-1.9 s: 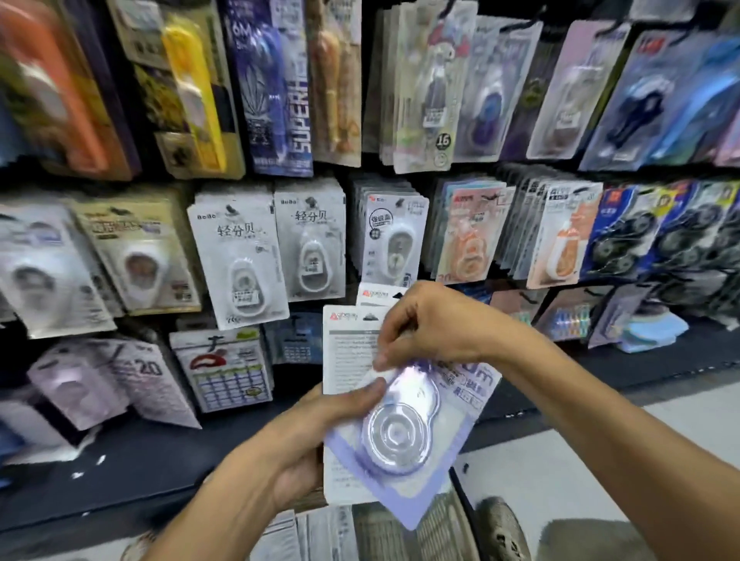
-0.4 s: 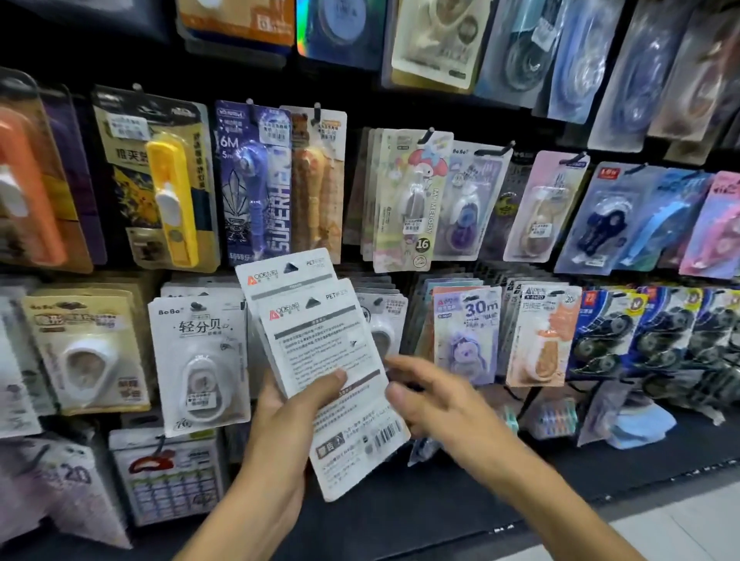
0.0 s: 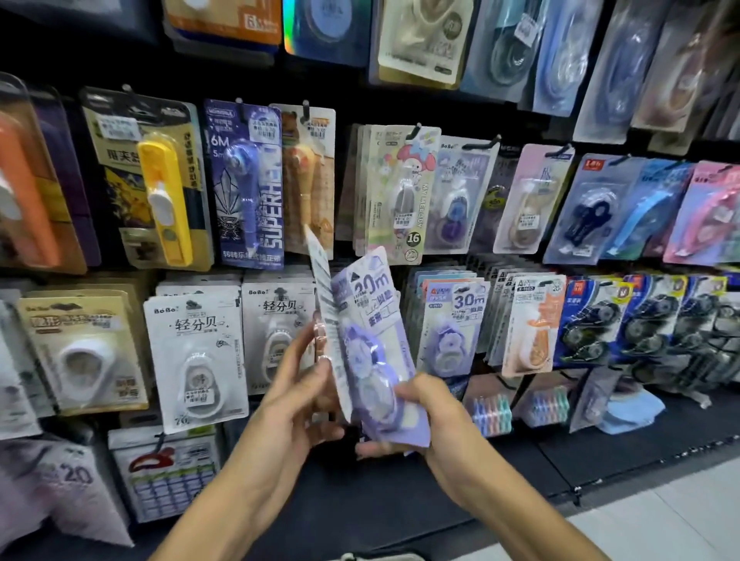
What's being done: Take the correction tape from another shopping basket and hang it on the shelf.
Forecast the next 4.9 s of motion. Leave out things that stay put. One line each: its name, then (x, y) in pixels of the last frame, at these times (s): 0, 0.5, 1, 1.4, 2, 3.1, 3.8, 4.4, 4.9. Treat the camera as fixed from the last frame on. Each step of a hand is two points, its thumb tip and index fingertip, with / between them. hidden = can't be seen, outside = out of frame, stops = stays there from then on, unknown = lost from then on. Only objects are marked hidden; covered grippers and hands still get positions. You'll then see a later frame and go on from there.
purple correction tape pack: (379, 349) (413, 320) (469, 343) (465, 312) hidden hidden hidden hidden hidden
pink correction tape pack: (327, 324) (298, 351) (320, 359) (403, 341) (482, 344) (426, 310) stops
left hand: (349, 374)/(338, 327) (320, 365)/(295, 343) (329, 366)/(305, 353) (351, 386)/(340, 339) (329, 400)/(313, 339) outside outside outside outside
right hand: (382, 405)/(365, 383) (439, 341)/(420, 336) (498, 356)/(506, 358) (429, 367)/(425, 340) (501, 350)/(503, 346) outside outside outside outside

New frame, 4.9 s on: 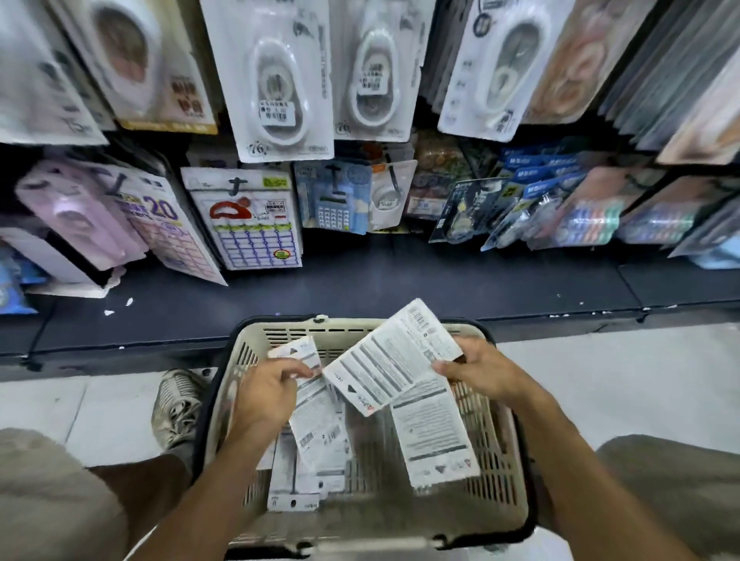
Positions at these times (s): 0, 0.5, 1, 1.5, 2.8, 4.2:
purple correction tape pack: (434, 428) (597, 393) (561, 191) (475, 109) (659, 32) hidden
blue correction tape pack: (391, 356) (414, 311) (390, 191) (421, 211) (452, 96) outside
pink correction tape pack: (312, 403) (457, 436) (448, 304) (500, 287) (508, 234) (459, 171)
left hand: (284, 375)/(310, 362) (400, 221)/(422, 280) (389, 155)/(393, 147) (451, 94)/(441, 98) (500, 29)/(478, 10) (419, 149)/(518, 54)
right hand: (432, 366)/(421, 354) (501, 276)/(471, 269) (583, 149)/(563, 99) (566, 124)/(534, 51) (683, 100)/(695, 89) (613, 69)/(546, 119)

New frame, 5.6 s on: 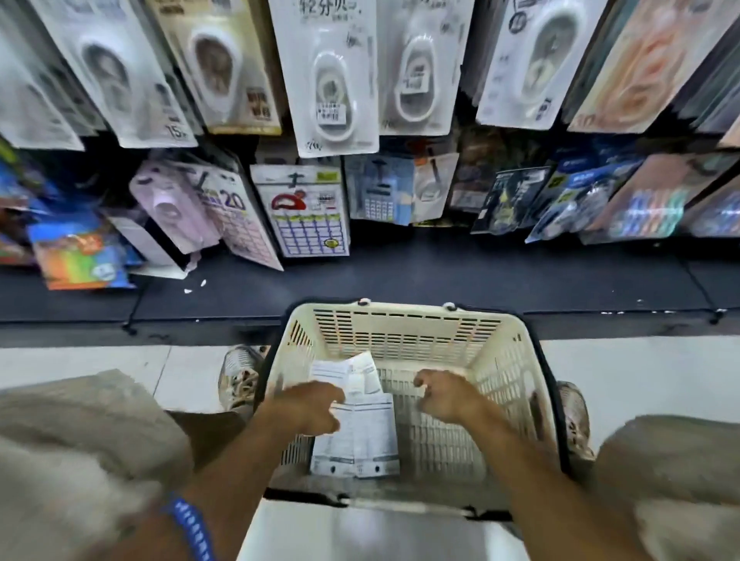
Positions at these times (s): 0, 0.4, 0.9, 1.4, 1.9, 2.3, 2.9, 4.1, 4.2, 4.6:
white correction tape pack: (376, 434) (372, 427) (338, 416) (380, 420) (399, 431) (423, 369) outside outside outside outside
white correction tape pack: (335, 442) (337, 426) (314, 402) (338, 416) (351, 426) (367, 375) (371, 196) (388, 137) (395, 137) (441, 112)
pink correction tape pack: hidden hidden hidden (385, 369) (394, 369) (406, 342) (443, 258) (458, 189) (469, 184) outside
green correction tape pack: (363, 372) (363, 372) (363, 372) (358, 378) (364, 376) (373, 319) (427, 121) (421, 68) (426, 61) (377, 143)
left hand: (339, 423)/(344, 396) (333, 432)/(332, 412) (322, 427)/(318, 408) (332, 409)/(306, 386) (377, 413)/(373, 398) (391, 366)/(384, 348) (436, 170)/(436, 140) (435, 129)/(421, 95) (440, 123)/(424, 89) (462, 42)/(433, 31)
right hand: (419, 405)/(415, 387) (367, 429)/(377, 419) (323, 439)/(328, 422) (369, 434)/(367, 422) (389, 448)/(380, 427) (415, 383)/(407, 363) (642, 40)/outside (520, 68)/(496, 65) outside/(478, 34) (442, 115)/(468, 88)

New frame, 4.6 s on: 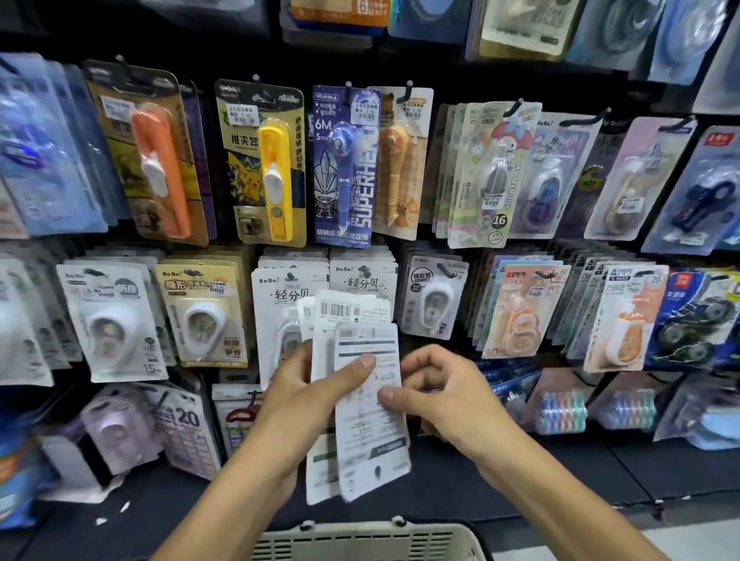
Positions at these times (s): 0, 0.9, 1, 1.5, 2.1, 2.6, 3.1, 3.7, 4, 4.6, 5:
white correction tape pack: (370, 411) (458, 311) (445, 303) (456, 325) (435, 299) stops
pink correction tape pack: (305, 318) (405, 424) (403, 421) (403, 424) (393, 370) (382, 331) (563, 328) (516, 293) stops
green correction tape pack: (327, 393) (341, 400) (338, 400) (335, 402) (326, 348) (352, 438) (361, 378) (419, 404) (442, 361) (552, 329) (534, 347)
left hand: (380, 371)/(363, 344) (360, 365)/(356, 343) (358, 365)/(355, 346) (353, 364)/(350, 343) (392, 373)/(353, 352) (382, 354)/(379, 359) (364, 356)/(371, 314) (417, 398)/(424, 383) (373, 383)/(389, 324) (363, 380)/(352, 326) (358, 373)/(342, 316)
right hand: (374, 394)/(391, 370) (487, 327)/(471, 281) (492, 332)/(465, 281) (475, 366)/(457, 322) (437, 348)/(436, 335) (430, 368)/(427, 363) (583, 359)/(599, 348) (477, 365)/(451, 384) (484, 373)/(474, 348) (580, 336)/(577, 323) (569, 354)/(560, 337)

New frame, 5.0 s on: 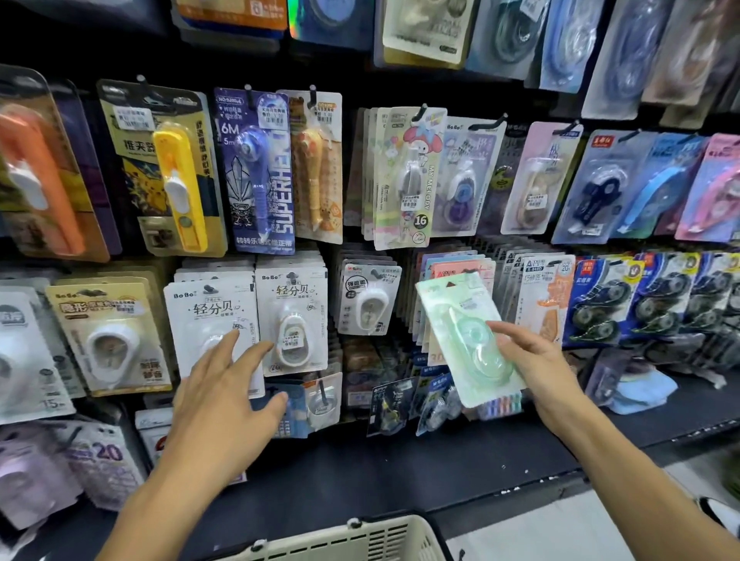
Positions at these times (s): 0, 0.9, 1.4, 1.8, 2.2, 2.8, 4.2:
green correction tape pack: (468, 338) (456, 314) (470, 318) stops
white correction tape pack: hidden hidden outside outside outside (370, 315) (365, 301)
left hand: (286, 383)/(269, 325) (276, 407)/(263, 344) outside outside outside (247, 370)/(247, 323) (264, 388)/(255, 336)
right hand: (493, 342)/(484, 327) (461, 332)/(463, 318) outside/(328, 554) outside (269, 552)/(273, 534) (378, 325)/(377, 319) (363, 312)/(370, 327)

